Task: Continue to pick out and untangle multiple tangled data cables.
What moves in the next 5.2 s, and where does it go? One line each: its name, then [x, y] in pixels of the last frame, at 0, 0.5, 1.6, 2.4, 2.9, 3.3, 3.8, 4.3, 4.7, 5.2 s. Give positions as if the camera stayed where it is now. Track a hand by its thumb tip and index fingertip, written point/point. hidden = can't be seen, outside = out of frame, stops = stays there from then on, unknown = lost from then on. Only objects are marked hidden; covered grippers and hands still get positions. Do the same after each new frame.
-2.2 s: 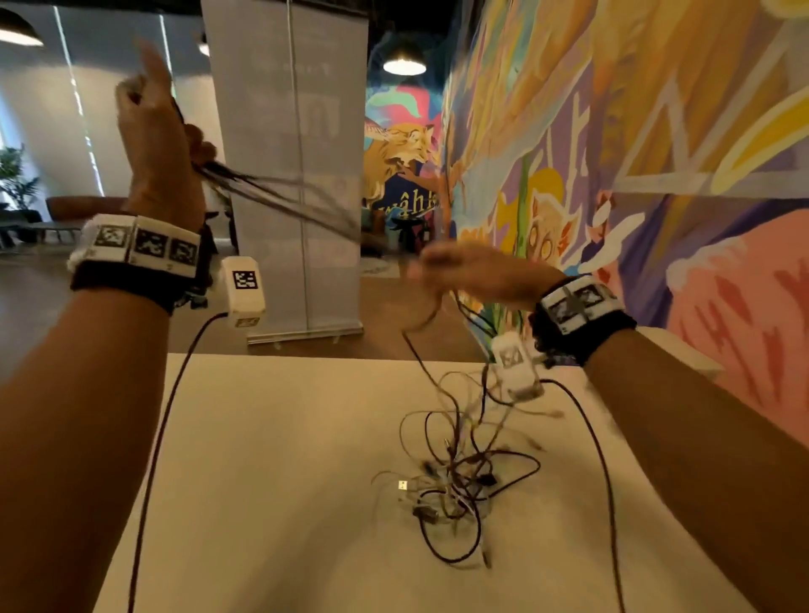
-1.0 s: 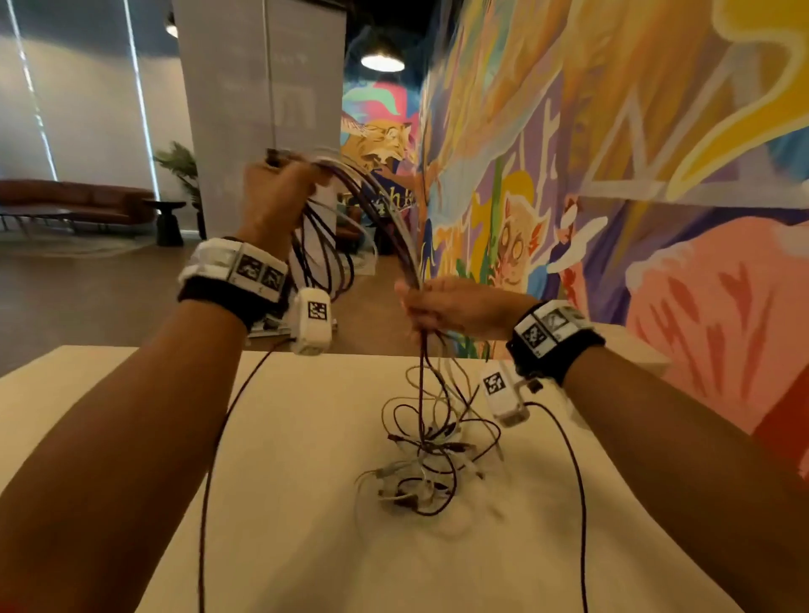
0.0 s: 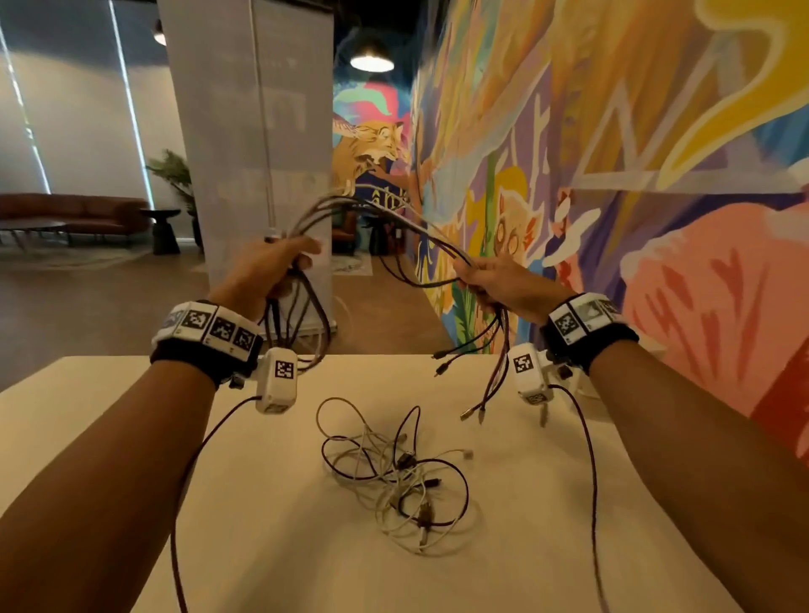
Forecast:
bundle of dark and white data cables: [379, 234] [363, 364] [408, 418] [404, 462] [406, 444] [392, 442] [394, 453] [401, 467] [402, 469] [390, 464]
thin black data cable: [404, 474] [404, 474] [404, 474] [392, 410] [401, 315] [395, 363] [402, 384] [410, 423] [391, 405] [366, 409]
white data cable: [394, 487] [394, 487] [394, 487] [394, 487] [400, 369] [394, 393] [400, 416] [400, 416] [400, 416] [393, 423]
left hand: [320, 241]/[316, 255] [350, 231]/[358, 257] [379, 277]/[383, 298] [365, 353]/[363, 370] [356, 324]/[361, 339] [369, 326]/[374, 342] [358, 353]/[382, 371] [349, 365]/[363, 380] [360, 373]/[366, 379] [373, 357]/[383, 384]
right hand: [454, 262]/[461, 289] [484, 322]/[464, 296] [428, 406]/[426, 408] [400, 403]/[394, 398] [415, 244]/[410, 241] [412, 334]/[400, 325] [403, 376]/[402, 372] [433, 414]/[413, 416] [415, 384]/[407, 369] [371, 404]/[391, 396]

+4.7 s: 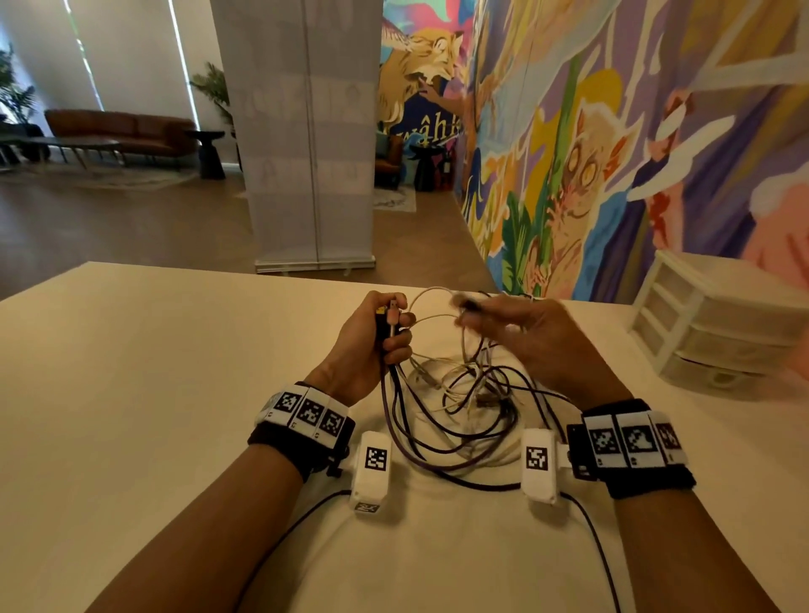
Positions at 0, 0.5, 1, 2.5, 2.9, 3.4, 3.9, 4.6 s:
bundle of dark and white data cables: [442, 423] [429, 417] [419, 414] [422, 401] [418, 403] [404, 391] [421, 416] [416, 411]
thin black data cable: [478, 341] [419, 348] [416, 307] [462, 309] [438, 276] [376, 249] [460, 304] [430, 297]
white data cable: [449, 373] [438, 374] [428, 376] [452, 366] [444, 373] [428, 358] [453, 378] [449, 369]
left hand: [398, 302]/[404, 310] [417, 282]/[426, 318] [346, 260]/[365, 298] [416, 262]/[424, 283] [390, 245]/[398, 275] [289, 241]/[307, 260] [450, 341]/[449, 315] [390, 264]/[406, 275]
right hand: [470, 321]/[460, 300] [409, 341]/[435, 334] [424, 334]/[417, 327] [508, 284]/[491, 277] [458, 312]/[457, 305] [473, 308]/[458, 303] [504, 299]/[507, 259] [468, 355]/[466, 344]

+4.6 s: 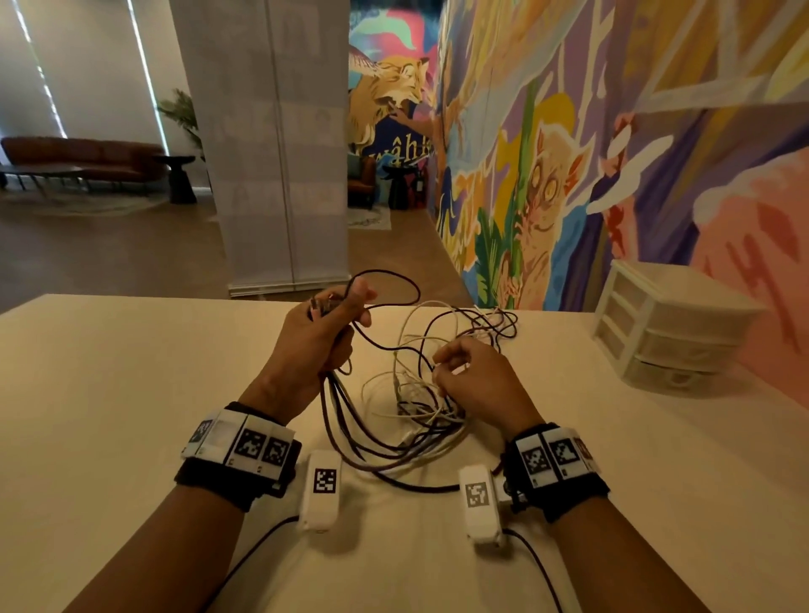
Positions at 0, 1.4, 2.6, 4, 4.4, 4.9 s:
bundle of dark and white data cables: [386, 430] [383, 409] [411, 405] [389, 411] [375, 375] [352, 286]
thin black data cable: [392, 316] [362, 301] [454, 286] [426, 310] [427, 274] hidden
white data cable: [420, 386] [424, 394] [455, 354] [412, 380] [412, 380] [421, 377]
left hand: [354, 285]/[372, 294] [274, 259]/[296, 266] [447, 334]/[447, 281] [392, 331]/[375, 299] [294, 241]/[313, 216] [380, 151]/[389, 150]
right hand: [438, 370]/[436, 360] [421, 360]/[431, 393] [467, 309]/[483, 285] [473, 331]/[464, 331] [568, 276]/[574, 251] [306, 339]/[319, 283]

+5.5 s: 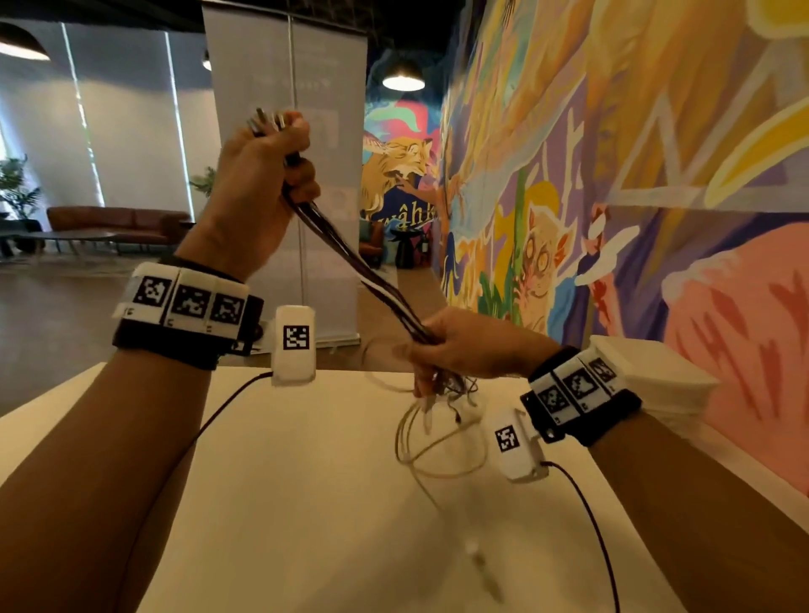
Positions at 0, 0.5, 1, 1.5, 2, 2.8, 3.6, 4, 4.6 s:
bundle of dark and white data cables: [379, 291] [365, 313] [387, 373] [420, 351] [407, 307] [397, 329] [379, 370] [326, 473] [364, 461]
thin black data cable: hidden [335, 270] [386, 431] [384, 432] [366, 388] [352, 404] [348, 433] [278, 495] hidden
white data cable: [436, 442] [407, 424] [440, 445] [448, 454] [453, 445] [460, 469] [473, 491] [436, 477] [392, 368]
left hand: [303, 133]/[304, 131] [225, 146]/[224, 136] [410, 295]/[403, 270] [420, 293]/[399, 314] [340, 221]/[337, 238] [336, 202]/[330, 223] [329, 282]/[316, 304] [308, 416]/[281, 435] [394, 418]/[375, 431]
right hand: [401, 339]/[419, 364] [419, 378]/[425, 394] [448, 363]/[439, 380] [442, 405]/[447, 400] [482, 381]/[486, 368] [456, 392]/[459, 382] [410, 381]/[411, 387] [356, 451]/[374, 444] [383, 324]/[387, 332]

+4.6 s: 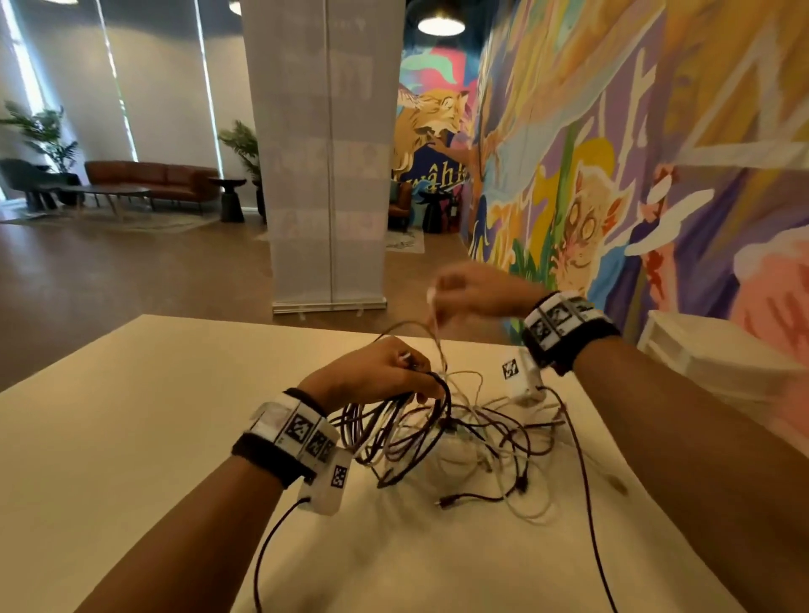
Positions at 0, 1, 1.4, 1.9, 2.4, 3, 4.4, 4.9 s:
bundle of dark and white data cables: [411, 430] [456, 415] [459, 444] [454, 453] [427, 415] [433, 434] [454, 449] [440, 441]
white data cable: [436, 335] [511, 375] [472, 400] [468, 414] [418, 368] [461, 379] [485, 343] [437, 322]
left hand: [443, 388]/[423, 400] [475, 308]/[464, 332] [448, 342]/[458, 359] [442, 352]/[447, 362] [348, 337]/[361, 345] [393, 324]/[404, 343] [479, 381]/[477, 357] [428, 332]/[433, 325]
right hand: [431, 288]/[434, 296] [509, 348]/[501, 340] [465, 369]/[454, 362] [457, 377]/[450, 380] [461, 393]/[465, 382] [486, 367]/[503, 362] [508, 340]/[518, 335] [465, 392]/[466, 386]

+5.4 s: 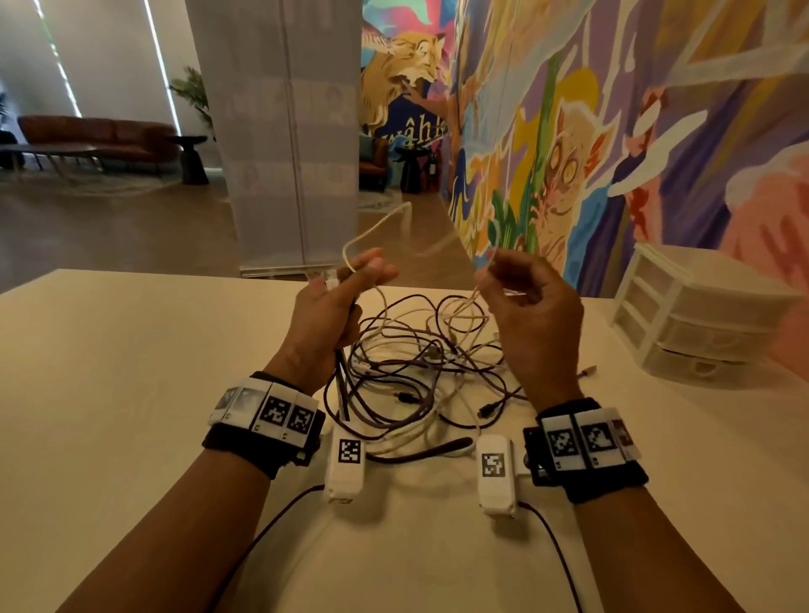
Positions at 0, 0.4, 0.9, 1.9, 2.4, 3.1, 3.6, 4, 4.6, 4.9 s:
bundle of dark and white data cables: [404, 379] [412, 401] [409, 406] [401, 374] [400, 377] [402, 376] [412, 404] [409, 396] [407, 402] [414, 413]
white data cable: [404, 246] [441, 273] [442, 288] [399, 274] [403, 279] [406, 272] [447, 312] [422, 291] [421, 298] [437, 305]
left hand: [372, 264]/[377, 253] [425, 299]/[431, 281] [440, 313]/[439, 307] [344, 259]/[353, 261] [347, 264]/[358, 267] [336, 261]/[346, 263] [422, 308]/[435, 307] [393, 278]/[399, 298] [391, 270]/[399, 289] [459, 333]/[438, 317]
right hand: [485, 277]/[495, 259] [461, 282]/[474, 263] [469, 276]/[482, 262] [469, 307]/[464, 299] [468, 322]/[451, 315] [509, 271]/[506, 264] [490, 291]/[485, 272] [495, 277]/[484, 259] [484, 287]/[471, 274] [490, 271]/[479, 258]

